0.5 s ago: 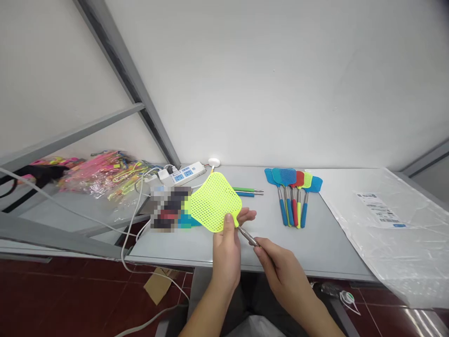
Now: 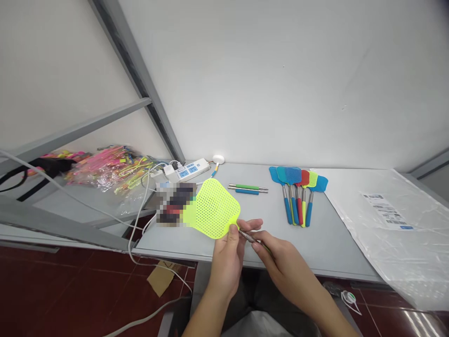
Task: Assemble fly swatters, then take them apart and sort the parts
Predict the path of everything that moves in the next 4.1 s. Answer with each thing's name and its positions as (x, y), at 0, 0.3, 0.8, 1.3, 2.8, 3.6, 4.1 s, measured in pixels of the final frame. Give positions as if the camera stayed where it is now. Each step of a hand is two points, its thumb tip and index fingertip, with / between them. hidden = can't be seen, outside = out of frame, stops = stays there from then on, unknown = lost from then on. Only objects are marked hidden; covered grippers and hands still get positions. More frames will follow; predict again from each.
neon yellow telescopic fly swatter: (222, 216) (221, 222) (213, 224) (222, 223) (211, 221) (199, 217) (193, 194)
left hand: (234, 223)/(249, 228) (237, 229)/(250, 235) (227, 230)/(237, 243) (239, 231)/(252, 226) (221, 223)/(229, 217) (225, 229)/(233, 231) (225, 212)/(235, 210)
right hand: (256, 246)/(247, 247) (252, 245)/(240, 238) (247, 244)/(254, 262) (248, 240)/(240, 246) (247, 249)/(248, 263) (244, 241)/(240, 249) (270, 237)/(272, 242)

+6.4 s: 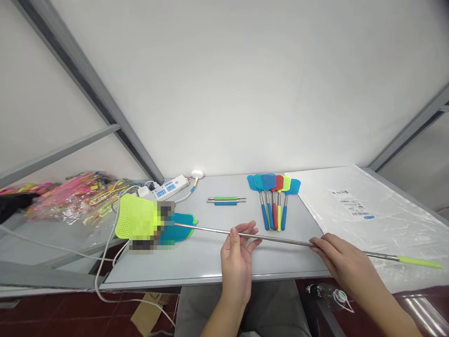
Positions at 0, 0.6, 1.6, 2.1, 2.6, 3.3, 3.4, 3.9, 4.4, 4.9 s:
neon yellow telescopic fly swatter: (145, 219) (167, 223) (182, 236) (154, 239) (175, 232) (205, 206) (208, 204) (269, 183) (284, 184) (284, 186)
left hand: (238, 230)/(251, 228) (152, 228)/(173, 213) (185, 233)/(196, 225) (157, 234)/(169, 225) (179, 228)/(192, 220) (205, 214)/(224, 217) (210, 212)/(226, 215) (264, 217)/(268, 212) (264, 224)/(271, 219) (265, 225)/(269, 215)
right hand: (316, 250)/(312, 243) (312, 249)/(307, 242) (255, 244)/(255, 236) (282, 238)/(284, 234) (258, 249)/(258, 244) (239, 267)/(241, 285) (243, 264)/(244, 286) (277, 231)/(275, 235) (286, 214)/(288, 204) (279, 217)/(278, 211)

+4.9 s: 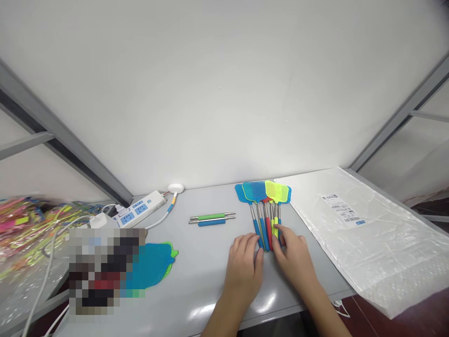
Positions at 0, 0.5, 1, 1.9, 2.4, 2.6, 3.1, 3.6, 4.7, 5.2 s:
blue mesh swatter head: (150, 265) (150, 265) (150, 265) (150, 265) (150, 265) (150, 265) (150, 265) (150, 265) (145, 277) (158, 244)
blue handle grip: (212, 223) (212, 223) (212, 223) (212, 244) (198, 269) (176, 288) (191, 311) outside outside (152, 321)
telescopic metal rod: (213, 220) (213, 220) (213, 220) (183, 238) (178, 249) (157, 294) outside hidden outside (69, 336)
left hand: (261, 251)/(264, 237) (251, 257)/(256, 248) (212, 261)/(212, 243) (213, 254)/(210, 242) (189, 281)/(197, 273) (169, 299)/(176, 285) (179, 330)/(190, 313) outside/(180, 331) outside (149, 320)/(167, 311)
right hand: (275, 237)/(273, 228) (274, 238)/(272, 229) (211, 225)/(210, 222) (208, 229)/(209, 226) (207, 235)/(209, 235) (211, 253)/(211, 253) (211, 295)/(212, 306) (215, 334)/(225, 336) (143, 282)/(156, 251) (153, 238)/(165, 239)

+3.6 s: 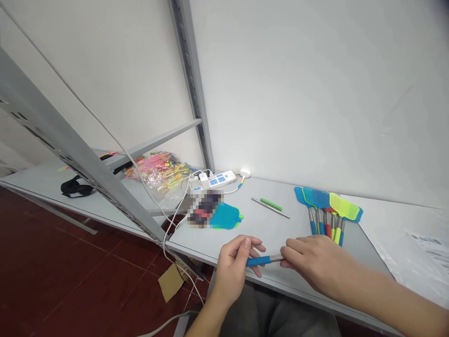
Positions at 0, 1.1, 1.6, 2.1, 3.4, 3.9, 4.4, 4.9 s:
blue mesh swatter head: (225, 216) (223, 218) (240, 198) hidden hidden outside outside outside
blue handle grip: (257, 261) (209, 254) (237, 243) (267, 278) outside outside hidden hidden
telescopic metal rod: (276, 257) (210, 236) (241, 224) (297, 258) outside outside outside (305, 331)
left hand: (249, 240)/(262, 245) (209, 244)/(216, 247) (235, 236)/(241, 239) (280, 273)/(289, 273) outside outside outside outside
right hand: (285, 259)/(291, 265) (221, 219)/(228, 205) (239, 192)/(241, 198) unknown

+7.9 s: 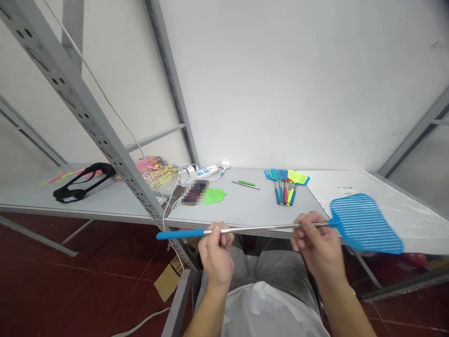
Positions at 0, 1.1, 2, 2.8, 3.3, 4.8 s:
blue mesh swatter head: (365, 224) (418, 212) hidden (387, 176) (344, 158) hidden
blue handle grip: (180, 234) (201, 232) (179, 227) (195, 208) (203, 181) (227, 183)
telescopic metal rod: (263, 227) (306, 227) (304, 214) (286, 208) (274, 189) (284, 180)
left hand: (220, 226)/(223, 248) (229, 224)/(237, 243) (201, 221)/(216, 224) (178, 215)/(188, 215) (189, 190)/(195, 193) (222, 183)/(226, 184)
right hand: (302, 221)/(307, 229) (291, 225)/(286, 226) (333, 208)/(329, 212) (345, 200)/(330, 201) (303, 183)/(297, 186) (286, 187)/(283, 186)

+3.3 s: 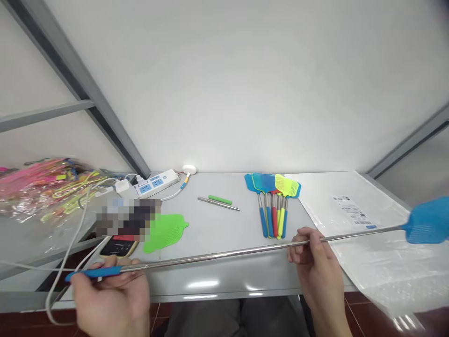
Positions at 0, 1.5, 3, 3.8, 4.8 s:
blue mesh swatter head: (429, 221) hidden (378, 284) (322, 264) (305, 213)
blue handle grip: (94, 273) (174, 244) (171, 292) (174, 291) (272, 259)
telescopic metal rod: (267, 248) (286, 238) (271, 278) (245, 271) (281, 246)
left hand: (86, 267)/(101, 272) (164, 244)/(175, 238) (174, 289)/(180, 280) (178, 281)/(179, 277) (280, 258)/(277, 275)
right hand: (315, 234)/(302, 232) (286, 240)/(280, 234) (278, 274)/(277, 272) (317, 262)/(308, 272) (312, 259)/(311, 239)

